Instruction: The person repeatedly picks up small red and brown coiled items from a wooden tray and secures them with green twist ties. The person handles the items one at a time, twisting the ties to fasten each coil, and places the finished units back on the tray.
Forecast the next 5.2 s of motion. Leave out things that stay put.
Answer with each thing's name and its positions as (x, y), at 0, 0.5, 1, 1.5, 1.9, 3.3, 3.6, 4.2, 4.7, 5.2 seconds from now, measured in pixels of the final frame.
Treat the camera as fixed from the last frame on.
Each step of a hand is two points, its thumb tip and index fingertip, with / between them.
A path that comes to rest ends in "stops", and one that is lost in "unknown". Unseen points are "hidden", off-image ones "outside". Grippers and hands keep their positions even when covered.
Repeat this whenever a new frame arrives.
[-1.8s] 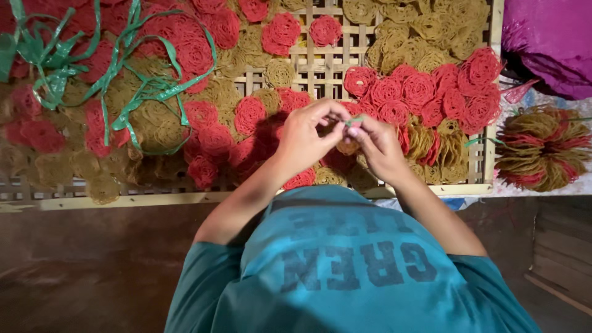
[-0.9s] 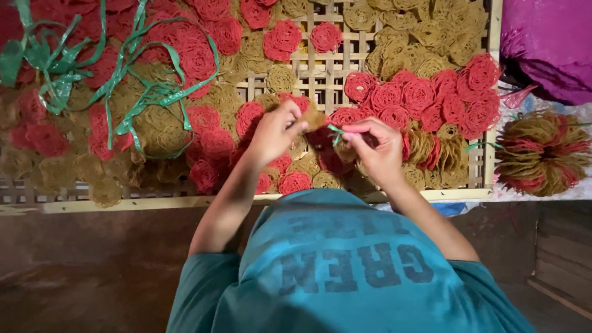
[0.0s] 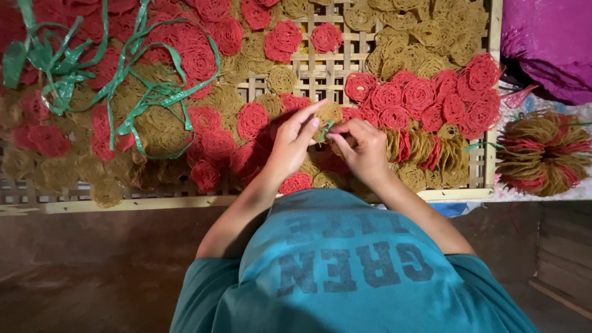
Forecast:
green tie strung with red and brown coils: (405, 145) (404, 144) (405, 145) (406, 146) (417, 147) (405, 147) (403, 147) (411, 146) (403, 146) (402, 144)
brown coil: (327, 120) (330, 120) (325, 137) (342, 144) (352, 142) hidden hidden hidden hidden hidden
red coil: hidden hidden hidden hidden hidden (329, 133) (336, 144) (345, 135) hidden hidden
red coil: hidden hidden hidden hidden hidden hidden hidden (295, 138) (306, 120) (327, 125)
left hand: (317, 121)/(323, 102) (323, 126)/(326, 102) (322, 132)/(326, 124) (338, 126)/(338, 117) (317, 141)/(316, 114) (318, 137)/(326, 124) (316, 128)/(318, 124) (304, 147)/(297, 122) (293, 119)/(300, 104) (309, 135)/(321, 116)
right hand: (330, 135)/(334, 130) (340, 136)/(333, 126) (336, 139)/(333, 125) (348, 132)/(343, 130) (367, 122)/(360, 120) (335, 137)/(335, 118) (345, 143)/(342, 125) (356, 124)/(353, 123) (325, 136)/(325, 129) (329, 129)/(336, 112)

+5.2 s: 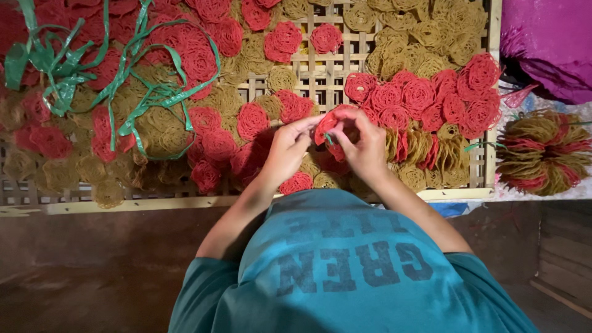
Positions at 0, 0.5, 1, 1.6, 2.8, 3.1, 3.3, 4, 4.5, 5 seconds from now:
red coil: (328, 126) (329, 138) (337, 134) (340, 134) hidden hidden hidden hidden hidden hidden
red coil: (252, 121) (252, 121) (252, 121) (252, 119) (309, 120) (310, 120) (312, 121) (333, 143) hidden hidden
red coil: hidden hidden hidden hidden hidden hidden hidden (278, 155) (303, 123) (310, 126)
left hand: (311, 136)/(323, 117) (323, 136)/(328, 130) (320, 129)/(318, 125) (262, 124)/(247, 101) (299, 113)/(309, 96) (301, 113)/(309, 95) (305, 119)/(310, 99) (278, 157)/(276, 145) (292, 124)/(302, 108) (299, 127)/(310, 108)
right hand: (331, 130)/(338, 114) (335, 136)/(341, 123) (349, 143)/(343, 132) (352, 125)/(342, 120) (328, 133)/(332, 132) (328, 133)/(332, 132) (329, 132)/(333, 131) (334, 130)/(338, 129) (325, 135)/(329, 134) (323, 135)/(328, 134)

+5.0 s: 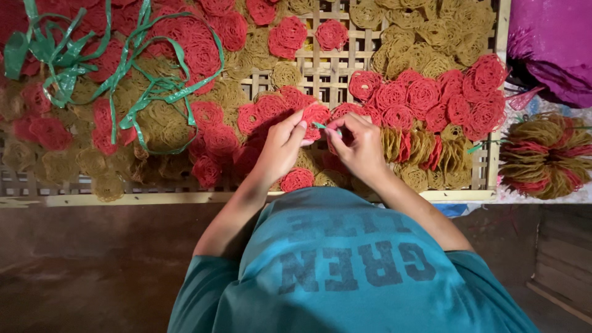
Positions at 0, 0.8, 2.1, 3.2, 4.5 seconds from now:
green tie strung with red and brown coils: (406, 146) (405, 146) (404, 146) (393, 144) (443, 146)
red coil: (314, 121) (322, 125) (328, 142) (328, 137) (384, 138)
left hand: (304, 122)/(315, 103) (313, 129)/(315, 109) (316, 122)/(318, 118) (326, 124)/(335, 123) (387, 112)/(385, 117)
right hand: (327, 131)/(333, 130) (331, 130)/(329, 123) (346, 139)/(340, 127) (470, 135)/(473, 142) (498, 140)/(496, 141)

